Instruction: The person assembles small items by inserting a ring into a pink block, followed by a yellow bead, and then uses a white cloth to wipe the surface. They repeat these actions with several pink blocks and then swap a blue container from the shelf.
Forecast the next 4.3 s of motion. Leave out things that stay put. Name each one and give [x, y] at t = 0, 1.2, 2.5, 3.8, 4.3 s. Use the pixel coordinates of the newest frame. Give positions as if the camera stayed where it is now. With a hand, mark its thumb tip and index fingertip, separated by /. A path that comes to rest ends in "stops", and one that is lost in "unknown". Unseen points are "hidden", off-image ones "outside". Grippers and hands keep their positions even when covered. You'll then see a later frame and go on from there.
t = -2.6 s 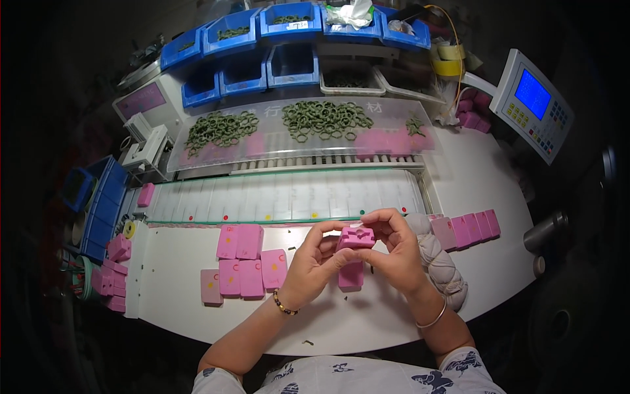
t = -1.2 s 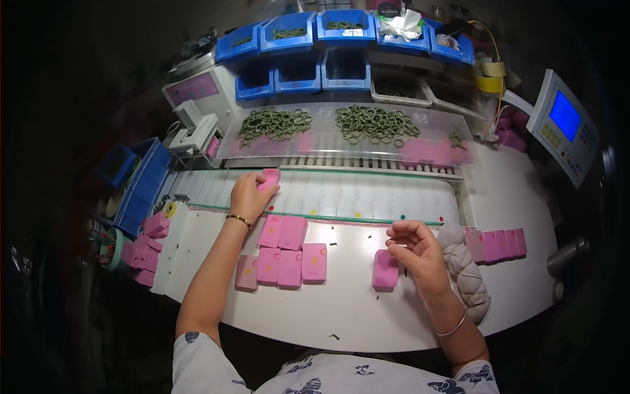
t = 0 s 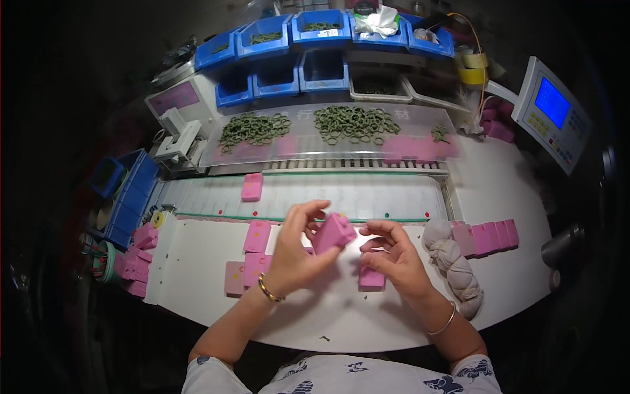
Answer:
pink rubber mold block: [334, 234] [350, 273] [347, 284] [378, 242] [352, 256]
green wax ring: hidden [348, 259] [364, 245] hidden hidden
left hand: [337, 247]/[325, 203] [347, 233]/[348, 241] [361, 253]/[366, 252] [373, 221]/[386, 231] [341, 218]/[359, 235]
right hand: [363, 257]/[367, 227] [358, 271]/[362, 238] [373, 262]/[373, 256] [386, 264]/[378, 251] [422, 267]/[416, 247]

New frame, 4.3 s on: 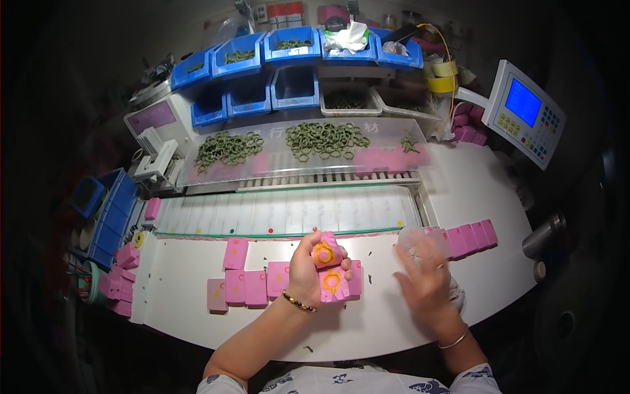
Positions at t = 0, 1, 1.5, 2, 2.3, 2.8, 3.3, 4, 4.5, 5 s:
pink rubber mold block: [330, 267] [340, 248] [327, 254] [285, 241] [303, 247] [334, 258] [308, 229] [272, 201] stops
pink rubber mold block: [235, 253] [235, 253] [235, 253] [235, 253] [235, 253] [235, 253] [235, 253] [235, 253] [311, 253] [352, 247]
white cloth pouch: [429, 268] [377, 279] [375, 287] [399, 282] [424, 267] [428, 273] stops
left hand: [317, 231]/[335, 246] [325, 235]/[346, 233] [304, 240]/[330, 230] [258, 235]/[288, 227] [287, 229]/[312, 231] [332, 263]/[333, 247] [316, 239]/[302, 221] [244, 224]/[228, 215] [318, 272]/[312, 225] [350, 270]/[343, 218]
right hand: [399, 274]/[391, 255] [378, 292]/[358, 274] [375, 302]/[351, 283] [392, 298]/[371, 281] [418, 270]/[402, 248] [345, 266]/[348, 248] [355, 247]/[359, 224] [353, 255]/[355, 228] [337, 272]/[340, 238] [363, 264]/[361, 228]

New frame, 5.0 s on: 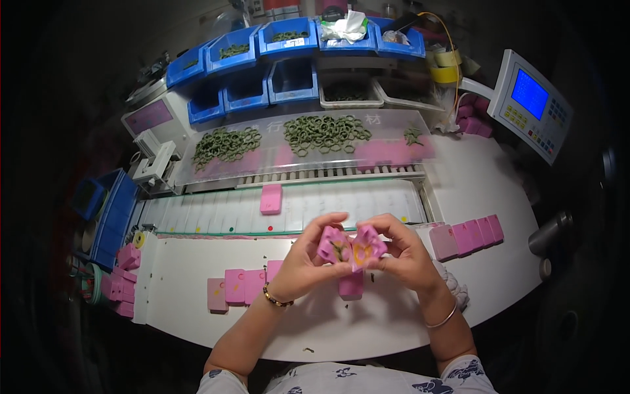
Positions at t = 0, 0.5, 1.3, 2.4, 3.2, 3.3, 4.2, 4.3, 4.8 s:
pink rubber mold block: [350, 248] [312, 260] [315, 262] [343, 282] [345, 198] [343, 223] [348, 259] [345, 263] [313, 249]
white cloth pouch: [445, 276] [445, 276] [445, 276] [445, 276] [433, 270] [433, 270] [423, 294] [414, 300] [441, 278]
green wax ring: [339, 252] [311, 252] [324, 283] [350, 260] hidden hidden hidden hidden hidden
left hand: [351, 269]/[343, 215] [297, 222]/[309, 239] [305, 232]/[309, 235] [348, 261]/[348, 254] [343, 149]/[358, 167] [342, 179]/[358, 194] [329, 235]/[346, 230] [325, 240]/[338, 232] [291, 223]/[320, 237]
right hand: [363, 263]/[361, 226] [320, 301]/[318, 280] [330, 287]/[333, 278] [359, 260]/[362, 257] [396, 257]/[399, 233] [405, 264]/[410, 228] [361, 311]/[344, 290] [359, 314]/[342, 295] [412, 275]/[404, 253]

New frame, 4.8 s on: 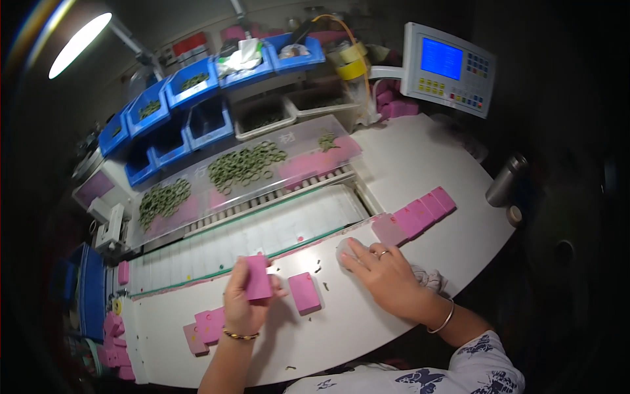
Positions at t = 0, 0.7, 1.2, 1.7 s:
pink rubber mold block: [256, 277] [287, 299] [190, 259] [180, 253]
left hand: [233, 258]/[263, 263] [286, 310]/[284, 288] [198, 263]/[189, 259] [221, 249]/[206, 238]
right hand: [365, 273]/[349, 255] [304, 297]/[295, 281] [288, 279]/[278, 249] [298, 275]/[286, 248]

